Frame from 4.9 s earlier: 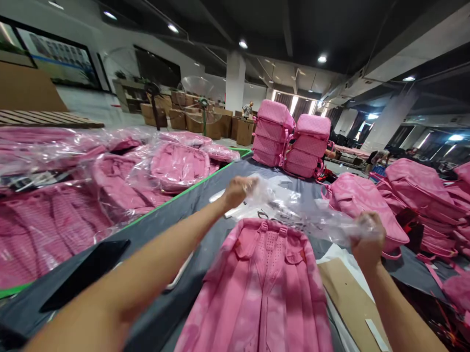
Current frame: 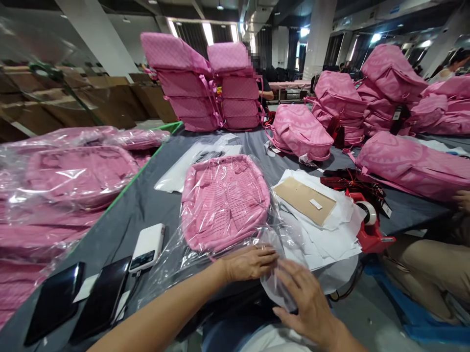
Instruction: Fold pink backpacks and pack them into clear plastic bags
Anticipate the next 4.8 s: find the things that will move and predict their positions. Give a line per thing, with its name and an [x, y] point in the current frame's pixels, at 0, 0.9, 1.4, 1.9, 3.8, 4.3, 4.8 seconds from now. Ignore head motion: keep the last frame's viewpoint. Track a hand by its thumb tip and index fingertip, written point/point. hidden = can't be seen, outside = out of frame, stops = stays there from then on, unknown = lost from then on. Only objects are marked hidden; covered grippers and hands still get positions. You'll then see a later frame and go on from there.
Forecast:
pink backpack: [224, 202] [224, 202] [225, 202] [226, 202] [215, 210] stops
clear plastic bag: [226, 223] [226, 223] [235, 212] [236, 216] [239, 231] [233, 233] [227, 234]
left hand: [271, 267]/[279, 269] [261, 260]/[276, 251] unknown
right hand: [275, 307]/[272, 269] [288, 218]/[278, 213] [307, 218]/[298, 210] [310, 228]/[307, 219] unknown

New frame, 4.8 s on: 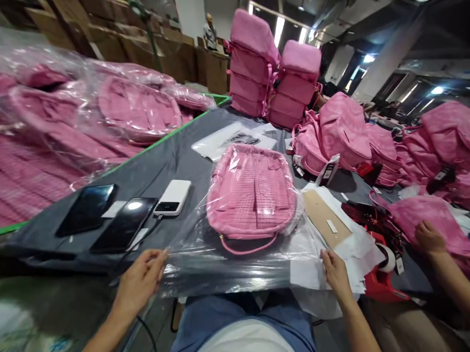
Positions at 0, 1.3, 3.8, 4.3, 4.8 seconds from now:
clear plastic bag: [248, 220] [256, 207] hidden hidden [245, 202]
left hand: [179, 251]/[170, 259] [202, 238]/[203, 224] unknown
right hand: [318, 248]/[319, 261] [321, 234]/[315, 237] [400, 283]/[393, 292] [402, 282]/[404, 295] [378, 296]/[382, 316]

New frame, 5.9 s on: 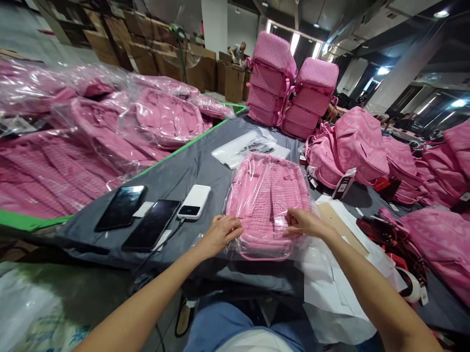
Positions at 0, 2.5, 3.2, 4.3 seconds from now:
left hand: [245, 229]/[240, 233] [230, 229]/[227, 226] [236, 227]/[234, 227] [234, 225]/[230, 227]
right hand: [287, 232]/[293, 223] [389, 318]/[383, 335] [242, 229]/[248, 230] [240, 256]/[232, 244]

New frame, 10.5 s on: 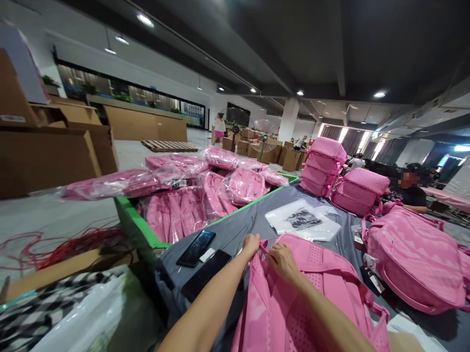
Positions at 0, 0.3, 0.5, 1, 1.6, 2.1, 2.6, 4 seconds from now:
pink backpack: [305, 303] [303, 300] [304, 303] [305, 316] [311, 323] [312, 328] [314, 319] [305, 328]
right hand: [266, 256]/[267, 265] [271, 252]/[268, 253] [261, 247]/[262, 233] [283, 240]/[281, 236] [282, 242]/[282, 245] outside [380, 274]/[377, 291] [369, 257]/[360, 255]

